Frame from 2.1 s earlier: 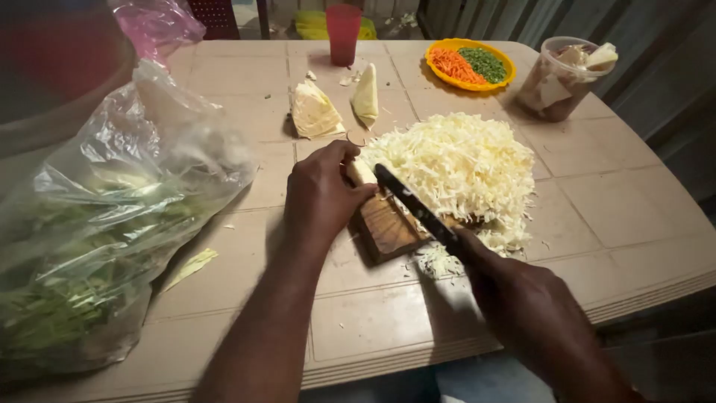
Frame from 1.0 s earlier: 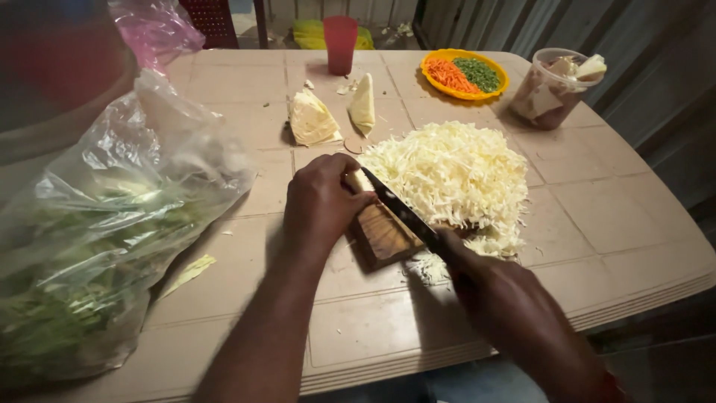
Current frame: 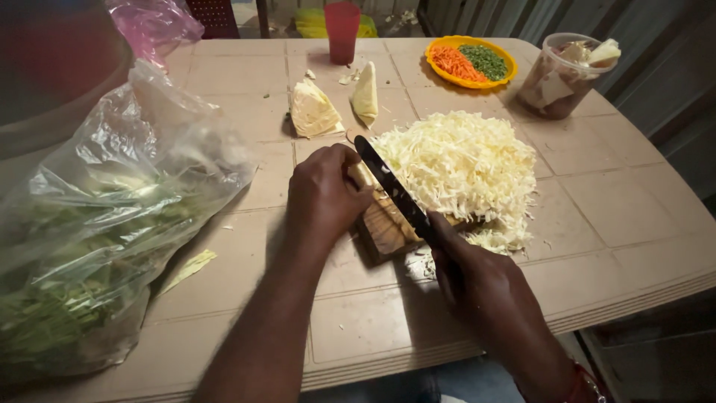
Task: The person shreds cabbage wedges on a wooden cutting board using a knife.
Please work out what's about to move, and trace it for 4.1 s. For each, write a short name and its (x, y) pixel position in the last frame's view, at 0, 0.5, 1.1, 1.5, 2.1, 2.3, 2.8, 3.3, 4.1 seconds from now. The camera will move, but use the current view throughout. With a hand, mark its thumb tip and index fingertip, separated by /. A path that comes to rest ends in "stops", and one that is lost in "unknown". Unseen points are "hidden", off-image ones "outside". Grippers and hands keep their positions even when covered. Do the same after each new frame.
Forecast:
black-handled kitchen knife: (409, 208) (390, 190) (426, 217) (421, 215) (398, 195) (392, 192) (440, 238) (418, 215) (397, 198)
right hand: (437, 265)/(432, 208) (424, 239)/(409, 185) (457, 268)/(453, 219) (450, 274)/(445, 214) (432, 213)/(427, 248) (416, 229)/(403, 202) (474, 287)/(462, 238) (445, 267)/(437, 212) (430, 243)/(410, 207)

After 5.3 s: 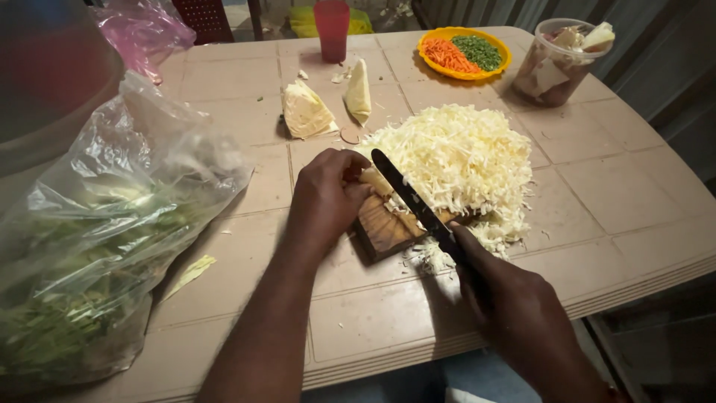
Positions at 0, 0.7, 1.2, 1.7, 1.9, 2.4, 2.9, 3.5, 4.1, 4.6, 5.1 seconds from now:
black-handled kitchen knife: (431, 222) (438, 221) (424, 227) (414, 216) (411, 208) (447, 221) (420, 213) (424, 217) (420, 209) (422, 211) (416, 211)
small cabbage piece: (370, 179) (364, 185) (364, 185) (364, 187) (367, 186) (367, 180) (352, 172) (362, 187) (370, 183) (373, 185) (372, 189)
left hand: (370, 189)/(363, 164) (378, 203)/(372, 169) (380, 207)/(359, 164) (385, 202)/(356, 164) (382, 198)/(355, 157) (375, 195)/(361, 170) (343, 166)/(330, 139) (370, 194)/(359, 175) (364, 186)/(361, 175) stops
right hand: (462, 285)/(458, 221) (465, 271)/(464, 224) (458, 285)/(451, 231) (458, 276)/(441, 217) (456, 260)/(433, 204) (488, 270)/(473, 226) (464, 273)/(444, 214) (469, 262)/(432, 207) (453, 256)/(444, 207) (456, 258)/(445, 209) (465, 259)/(438, 215)

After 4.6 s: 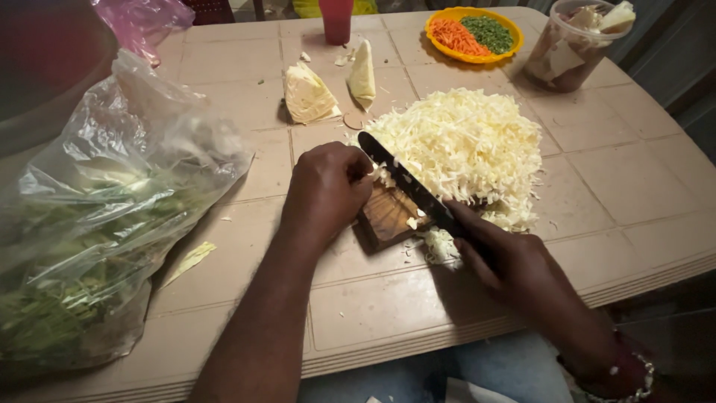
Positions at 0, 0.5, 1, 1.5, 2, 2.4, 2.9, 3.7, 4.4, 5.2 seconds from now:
black-handled kitchen knife: (425, 200) (418, 200) (437, 196) (441, 211) (461, 207) (478, 209) (484, 191) (493, 165) (529, 155) (515, 170)
left hand: (370, 180)/(364, 168) (365, 177)/(360, 168) (345, 151)/(352, 146) (377, 167)/(371, 138) (394, 180)/(386, 140) (392, 177)/(391, 140) (374, 150)/(376, 128) (471, 181)/(485, 141) (466, 146)/(468, 99) (503, 194)/(532, 147)
right hand: (459, 249)/(449, 198) (468, 250)/(441, 204) (474, 262)/(463, 199) (469, 265)/(467, 206) (489, 259)/(489, 206) (503, 255)/(504, 207) (516, 246)/(516, 201) (527, 214)/(521, 170) (564, 205)/(565, 164) (562, 207)/(537, 200)

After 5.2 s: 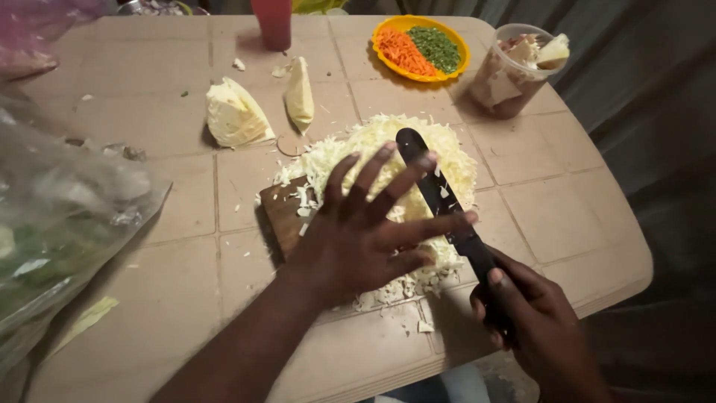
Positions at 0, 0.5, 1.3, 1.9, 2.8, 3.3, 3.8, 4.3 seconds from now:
black-handled kitchen knife: (454, 222) (454, 230) (493, 211) (492, 193) (496, 197) (497, 202) (411, 250) (380, 251)
narrow cabbage wedge: (299, 96) (299, 96) (299, 96) (299, 96) (305, 100) (307, 100) (249, 108) (246, 151)
left hand: (435, 264)/(464, 222) (423, 229)/(436, 177) (380, 199)/(381, 186) (296, 145)/(289, 117) (315, 114)/(307, 69) (317, 120)/(314, 82) (282, 117)/(247, 93) (276, 158)/(240, 134)
right hand: (496, 270)/(475, 253) (498, 281)/(476, 253) (521, 267)/(505, 242) (504, 262)/(497, 233) (530, 255)/(494, 237) (535, 254)/(496, 239) (458, 312)/(453, 263) (420, 313)/(406, 249)

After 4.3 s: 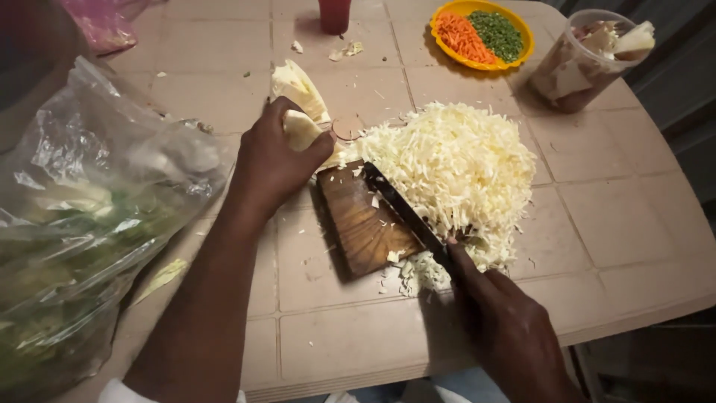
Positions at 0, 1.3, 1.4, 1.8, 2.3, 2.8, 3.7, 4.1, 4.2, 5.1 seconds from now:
black-handled kitchen knife: (426, 236) (437, 232) (435, 228) (429, 225) (426, 213) (405, 218) (395, 203) (387, 194) (387, 212) (425, 214)
narrow cabbage wedge: (302, 131) (332, 176) (333, 177) (339, 183) (345, 171) (344, 173) (347, 167) (353, 164) (349, 162) (345, 157)
left hand: (332, 139)/(299, 114) (341, 186)/(322, 144) (344, 184)/(324, 141) (345, 198)/(328, 160) (348, 193)/(333, 175) (349, 178)/(334, 146) (352, 182)/(334, 165) (354, 180)/(341, 167) (352, 181)/(339, 169) (344, 180)/(327, 179)
right hand: (462, 300)/(454, 236) (470, 297)/(477, 248) (468, 295)/(471, 250) (465, 295)/(467, 252) (459, 286)/(466, 237) (436, 292)/(437, 244) (418, 271)/(419, 222) (415, 263)/(419, 218) (417, 277)/(417, 225) (445, 275)/(450, 220)

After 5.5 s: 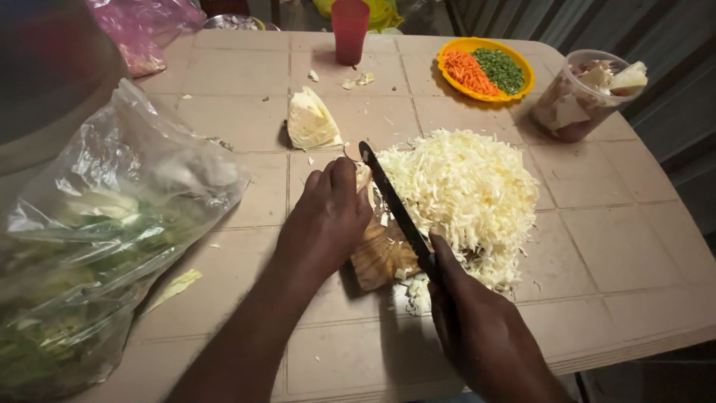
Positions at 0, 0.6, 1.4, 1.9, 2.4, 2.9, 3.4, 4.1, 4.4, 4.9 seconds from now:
black-handled kitchen knife: (407, 225) (404, 253) (402, 232) (396, 250) (424, 237) (396, 233) (398, 244) (416, 230) (397, 229) (394, 249)
right hand: (432, 294)/(437, 232) (432, 318)/(426, 256) (432, 312)/(432, 241) (428, 313)/(421, 254) (445, 304)/(453, 242) (426, 305)/(425, 239) (437, 306)/(428, 240) (439, 303)/(447, 237) (424, 303)/(426, 231) (430, 310)/(419, 252)

